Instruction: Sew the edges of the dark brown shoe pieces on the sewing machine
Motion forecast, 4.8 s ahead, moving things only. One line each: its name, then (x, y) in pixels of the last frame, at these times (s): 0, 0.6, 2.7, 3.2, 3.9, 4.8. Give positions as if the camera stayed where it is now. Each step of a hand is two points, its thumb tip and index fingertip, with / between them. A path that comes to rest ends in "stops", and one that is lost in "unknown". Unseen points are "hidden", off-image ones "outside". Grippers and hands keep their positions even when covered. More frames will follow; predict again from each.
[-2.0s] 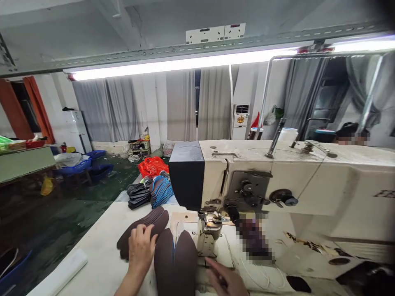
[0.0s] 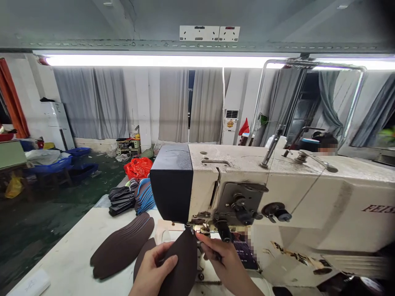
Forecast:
dark brown shoe piece: (183, 265) (182, 262) (180, 256) (185, 251) (187, 241) (167, 252)

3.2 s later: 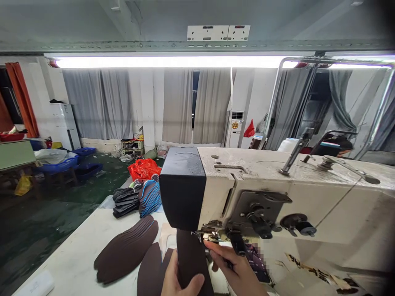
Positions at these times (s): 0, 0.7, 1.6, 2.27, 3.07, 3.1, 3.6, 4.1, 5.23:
dark brown shoe piece: (193, 261) (195, 250) (173, 259) (194, 272) (191, 267) (191, 267) (188, 255) (192, 243) (190, 232)
left hand: (202, 273)/(190, 247) (199, 261)/(194, 235) (198, 251)/(193, 257) (203, 270)/(199, 253) (193, 284)/(187, 255) (193, 284)/(188, 255) (197, 263)/(191, 242) (201, 248)/(192, 233) (192, 221)/(189, 221)
right hand: (213, 254)/(203, 242) (213, 253)/(203, 242) (212, 252)/(202, 242) (211, 251)/(202, 242) (213, 252)/(203, 241) (212, 252)/(203, 241) (213, 252)/(204, 241) (212, 252)/(202, 242) outside/(178, 272)

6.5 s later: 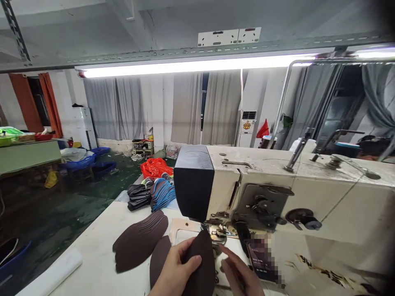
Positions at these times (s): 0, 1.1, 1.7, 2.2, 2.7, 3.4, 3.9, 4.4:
dark brown shoe piece: (200, 265) (197, 257) (202, 251) (205, 250) (202, 235) (195, 232) (205, 260) (199, 258)
right hand: (221, 263)/(217, 247) (222, 246)/(211, 235) (221, 245)/(211, 235) stops

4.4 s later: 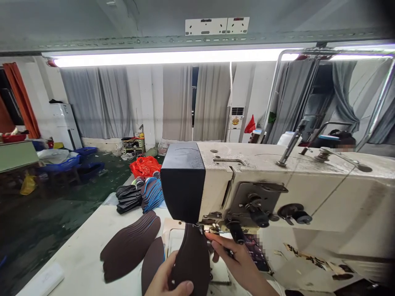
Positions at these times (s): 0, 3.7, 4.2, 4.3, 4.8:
dark brown shoe piece: (193, 261) (138, 251) stops
dark brown shoe piece: hidden (190, 265) (189, 261) (190, 261) (190, 257)
small dark thread snips: (228, 252) (227, 267) (228, 257) (229, 257) (228, 253)
left hand: (190, 280)/(191, 250) (186, 258)/(182, 251) unknown
right hand: (213, 242)/(204, 234) (215, 257)/(207, 237) (215, 250)/(206, 235) stops

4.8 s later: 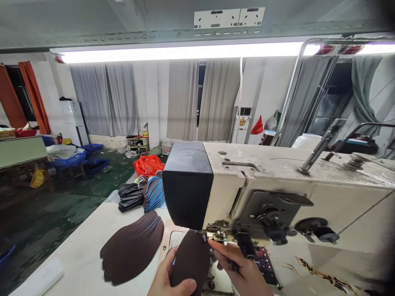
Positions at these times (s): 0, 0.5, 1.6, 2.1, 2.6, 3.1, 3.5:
dark brown shoe piece: (191, 265) (197, 260) (194, 241) (181, 249) (195, 279) (198, 270) (191, 266)
left hand: (193, 278)/(187, 246) (203, 256)/(189, 235) (198, 239)/(191, 228) (202, 262)/(194, 264) (198, 283)/(193, 255) (199, 276)/(194, 254) (197, 265)/(191, 240)

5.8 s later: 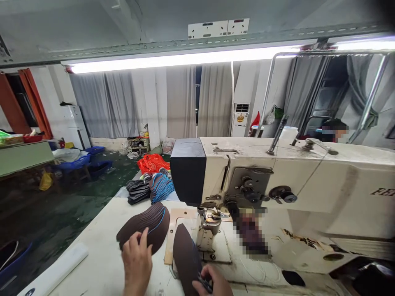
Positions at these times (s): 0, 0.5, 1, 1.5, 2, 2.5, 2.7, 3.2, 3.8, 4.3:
dark brown shoe piece: hidden (189, 259) (194, 246) (197, 239) (197, 239) (196, 234) (198, 235) (205, 235) (200, 220) (180, 227)
left hand: (152, 245)/(152, 232) (184, 244)/(177, 230) (193, 232)/(190, 226) (196, 231)/(194, 223) (200, 252)/(195, 229) (204, 232)/(199, 218) (204, 226)/(200, 215) (206, 229)/(202, 221) (204, 220)/(200, 214) (207, 228)/(203, 231)

